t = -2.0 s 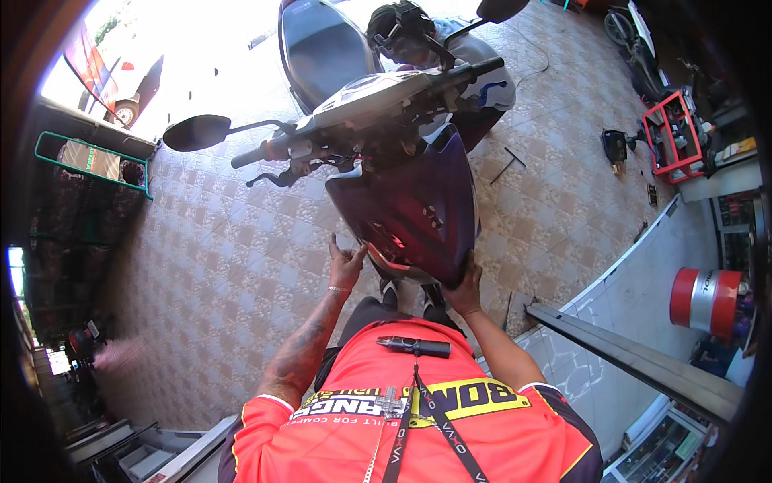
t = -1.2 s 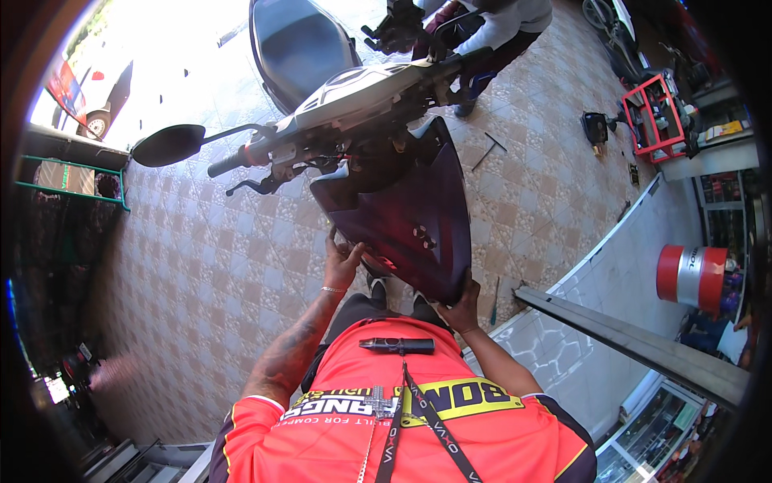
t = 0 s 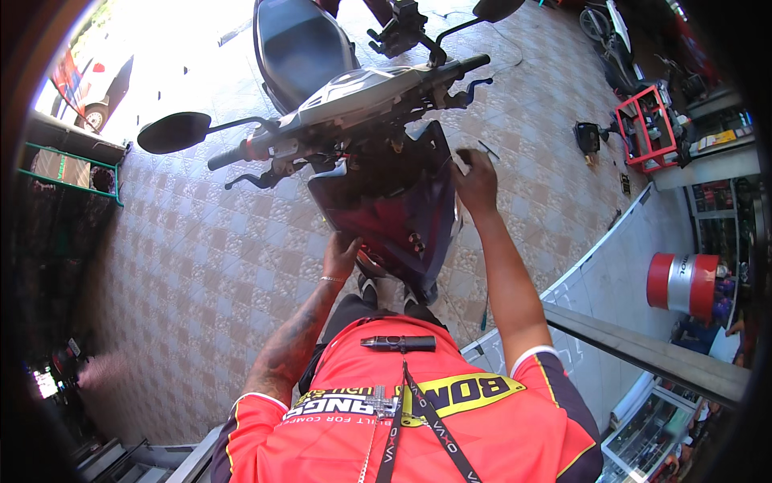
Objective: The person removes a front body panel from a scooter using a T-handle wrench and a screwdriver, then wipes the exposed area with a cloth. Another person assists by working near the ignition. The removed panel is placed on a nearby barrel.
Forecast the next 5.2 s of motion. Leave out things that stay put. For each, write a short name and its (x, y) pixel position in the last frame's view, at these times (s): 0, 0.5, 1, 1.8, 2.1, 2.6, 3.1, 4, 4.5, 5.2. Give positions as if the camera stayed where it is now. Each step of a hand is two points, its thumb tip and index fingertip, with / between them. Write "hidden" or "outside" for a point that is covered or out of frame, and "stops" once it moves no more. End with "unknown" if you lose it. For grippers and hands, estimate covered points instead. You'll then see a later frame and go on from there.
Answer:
dark purple scooter front panel: (396, 223) (392, 223) (393, 219) (390, 219) (389, 219) (387, 219) (392, 214) (388, 200) (402, 195) (380, 205)
left hand: (359, 239)/(354, 239) (363, 240)/(355, 244) (365, 240)/(355, 242) (362, 238)/(354, 241) (362, 238)/(356, 239) (362, 238)/(356, 236) (358, 235)/(350, 236) (343, 214)/(333, 212) (345, 214)/(336, 214) (349, 213)/(339, 212)
right hand: (453, 166)/(460, 153) (430, 154)/(428, 152) (425, 154)/(413, 149) (423, 157)/(429, 138) (424, 156)/(427, 148) (424, 148)/(426, 142) (426, 258)/(445, 249) (421, 237)/(442, 241) (340, 167)/(352, 161) (369, 168)/(373, 162)

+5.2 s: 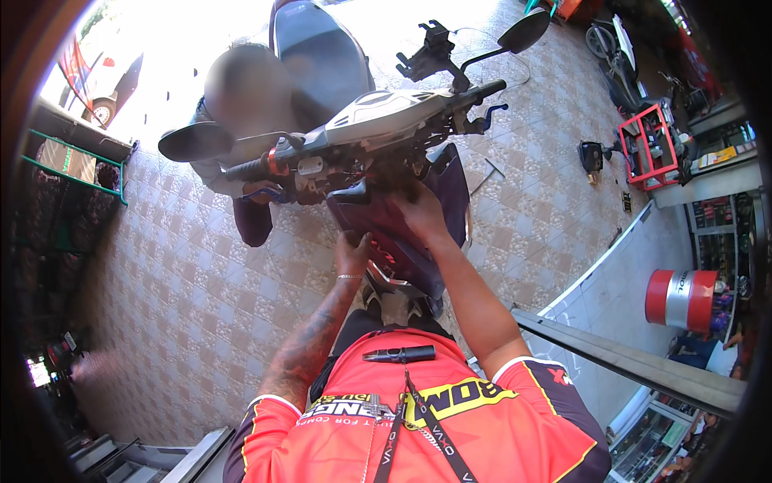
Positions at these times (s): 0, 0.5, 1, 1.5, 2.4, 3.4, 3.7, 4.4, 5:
dark purple scooter front panel: (401, 227) (407, 223) (405, 220) (406, 218) (406, 220) (408, 217) stops
left hand: (368, 233)/(357, 232) (369, 232)/(358, 232) (364, 225)/(350, 227) (365, 226)/(351, 225) (363, 232)/(351, 234) (357, 202)/(343, 192) (368, 184)/(359, 180) stops
right hand: (395, 192)/(398, 185) (446, 254)/(465, 253) (436, 256)/(454, 264) (435, 258)/(452, 258) (434, 253)/(463, 232) (416, 244)/(456, 221) (415, 244)/(456, 223) (416, 244)/(457, 228) (410, 242)/(454, 225)

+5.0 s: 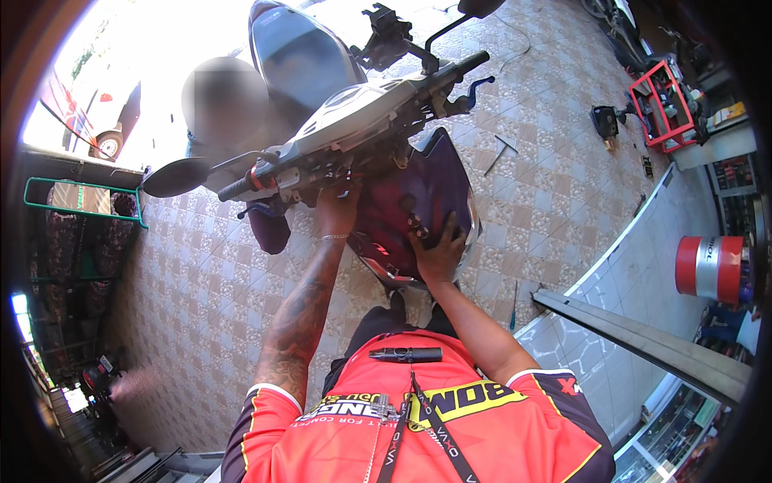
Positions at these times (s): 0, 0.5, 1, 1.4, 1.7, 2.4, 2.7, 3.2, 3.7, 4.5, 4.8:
right hand: (411, 236)/(456, 214) (408, 234)/(446, 206) (407, 243)/(445, 209) (431, 267)/(456, 272) (432, 263)/(455, 272) (420, 252)/(454, 229) (396, 242)/(437, 203) unknown

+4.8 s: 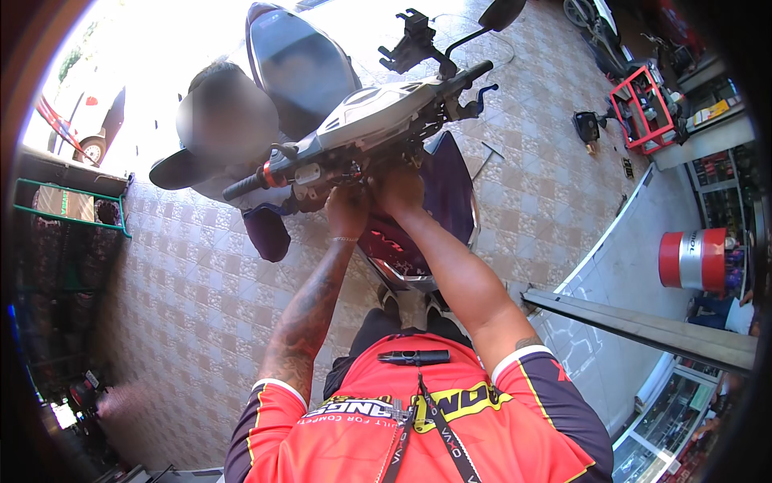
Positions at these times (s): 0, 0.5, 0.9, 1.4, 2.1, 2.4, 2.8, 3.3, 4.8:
dark purple scooter front panel: (428, 208) (427, 207) (431, 207) (423, 208) (414, 208) (412, 208) (417, 208) (406, 208) (362, 251)
left hand: (365, 190)/(360, 189) (367, 192)/(359, 190) (367, 193)/(360, 191) (367, 193)/(360, 191) (370, 190)/(360, 189) (369, 189)/(357, 190) (364, 185)/(353, 183) (342, 200)/(320, 197) (367, 277)/(351, 264)
right hand: (376, 176)/(381, 171) (376, 170)/(383, 170) (377, 186)/(375, 177) (379, 197)/(388, 176) (400, 234)/(442, 196) (411, 263)/(458, 232) (444, 280)/(464, 252) (514, 379)/(519, 380) (497, 318)/(501, 319)

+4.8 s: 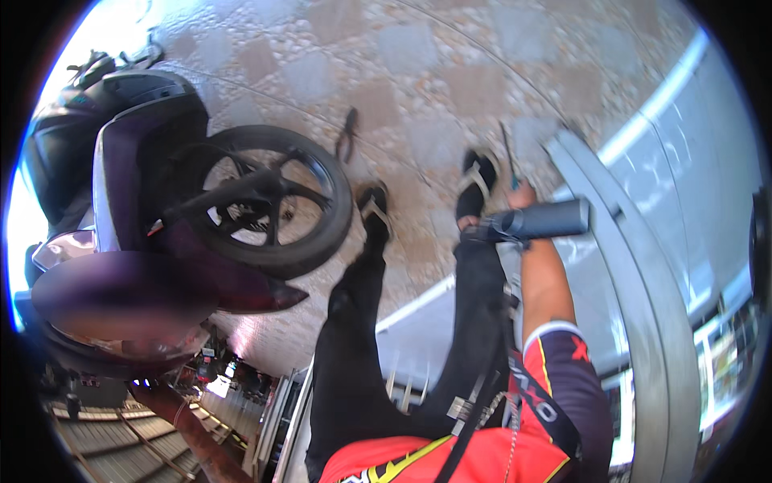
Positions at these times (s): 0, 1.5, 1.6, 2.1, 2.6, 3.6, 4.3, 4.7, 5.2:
dark purple scooter front panel: (151, 296) (117, 289) (119, 286) (112, 294) (129, 307) hidden hidden hidden hidden
teal-handled screwdriver: (510, 167) hidden hidden hidden hidden hidden (178, 77) (181, 76) (170, 75)
left hand: (143, 372)/(132, 364) (161, 327)/(155, 341) (160, 330)/(160, 340) (123, 311)/(143, 342) (122, 307)/(148, 342) (31, 275)/(54, 323) (30, 288)/(40, 346) (30, 281)/(41, 335) (33, 278)/(40, 341)
right hand: (504, 187)/(518, 183) (718, 140)/(724, 158) (711, 83)/(727, 109) unknown

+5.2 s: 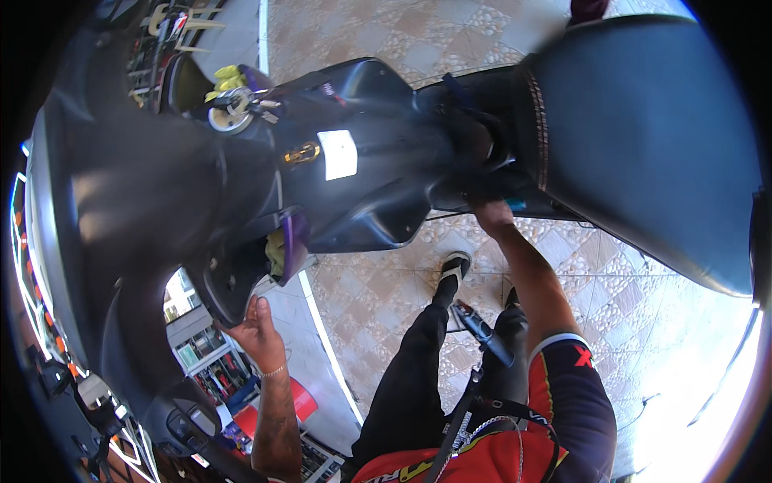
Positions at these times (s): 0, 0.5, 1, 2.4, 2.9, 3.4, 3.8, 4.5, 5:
teal-handled screwdriver: (480, 210) (502, 282) (429, 354) (285, 326) (425, 329) (459, 332) (478, 257) (489, 225) (467, 294)
left hand: (258, 301)/(219, 298) (265, 291)/(226, 288) (265, 284)/(215, 280) (248, 285)/(206, 276) (243, 285)/(201, 276) (234, 280)/(201, 274) (239, 278)/(204, 273) (224, 285)/(197, 286) (315, 333)/(268, 320)
right hand: (472, 204)/(472, 197) (504, 311)/(508, 305) (455, 369)/(456, 358) (290, 315)/(269, 296) (428, 334)/(418, 324) (468, 346)/(462, 337) (488, 278)/(491, 271) (483, 223)/(483, 215) (413, 332)/(417, 319)

